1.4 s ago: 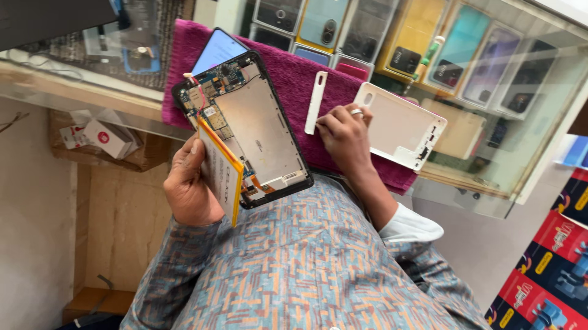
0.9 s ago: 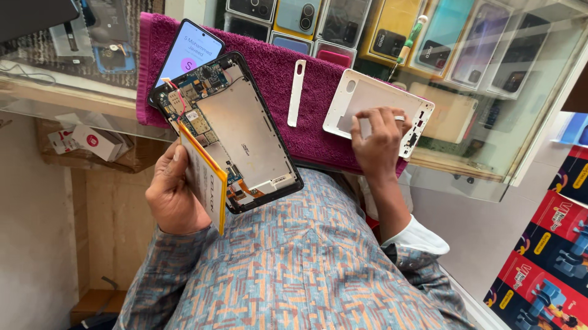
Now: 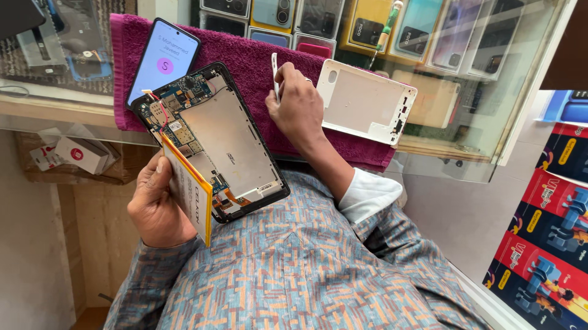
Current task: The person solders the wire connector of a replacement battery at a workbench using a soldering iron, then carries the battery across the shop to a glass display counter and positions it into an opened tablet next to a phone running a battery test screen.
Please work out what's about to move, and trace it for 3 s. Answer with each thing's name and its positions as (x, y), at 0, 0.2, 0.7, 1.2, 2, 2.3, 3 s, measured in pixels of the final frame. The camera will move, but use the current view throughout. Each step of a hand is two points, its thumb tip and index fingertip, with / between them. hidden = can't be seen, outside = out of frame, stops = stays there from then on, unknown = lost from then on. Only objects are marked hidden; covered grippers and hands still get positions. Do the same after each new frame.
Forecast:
opened black tablet with attached yellow-edged battery: (211, 144) (219, 145) (234, 141) (232, 142) (253, 127) (275, 120) (311, 113)
narrow white plastic cover strip: (276, 78) (292, 83) (367, 106) (367, 106) (431, 118) (439, 122) (437, 122)
white tablet back cover: (365, 102) (365, 102) (365, 102) (359, 103) (427, 109) (435, 112) (436, 114)
left hand: (157, 162)/(176, 143) (164, 160)/(185, 141) (182, 152)/(205, 135) (181, 152)/(203, 134) (205, 129)/(227, 117) (237, 118)/(253, 109) (292, 111)/(307, 109)
right hand: (273, 92)/(281, 82) (295, 94)/(299, 87) (370, 118)/(377, 111) (396, 83)/(399, 76) (465, 106)/(470, 103) (474, 117)/(480, 112) (337, 114)/(336, 99)

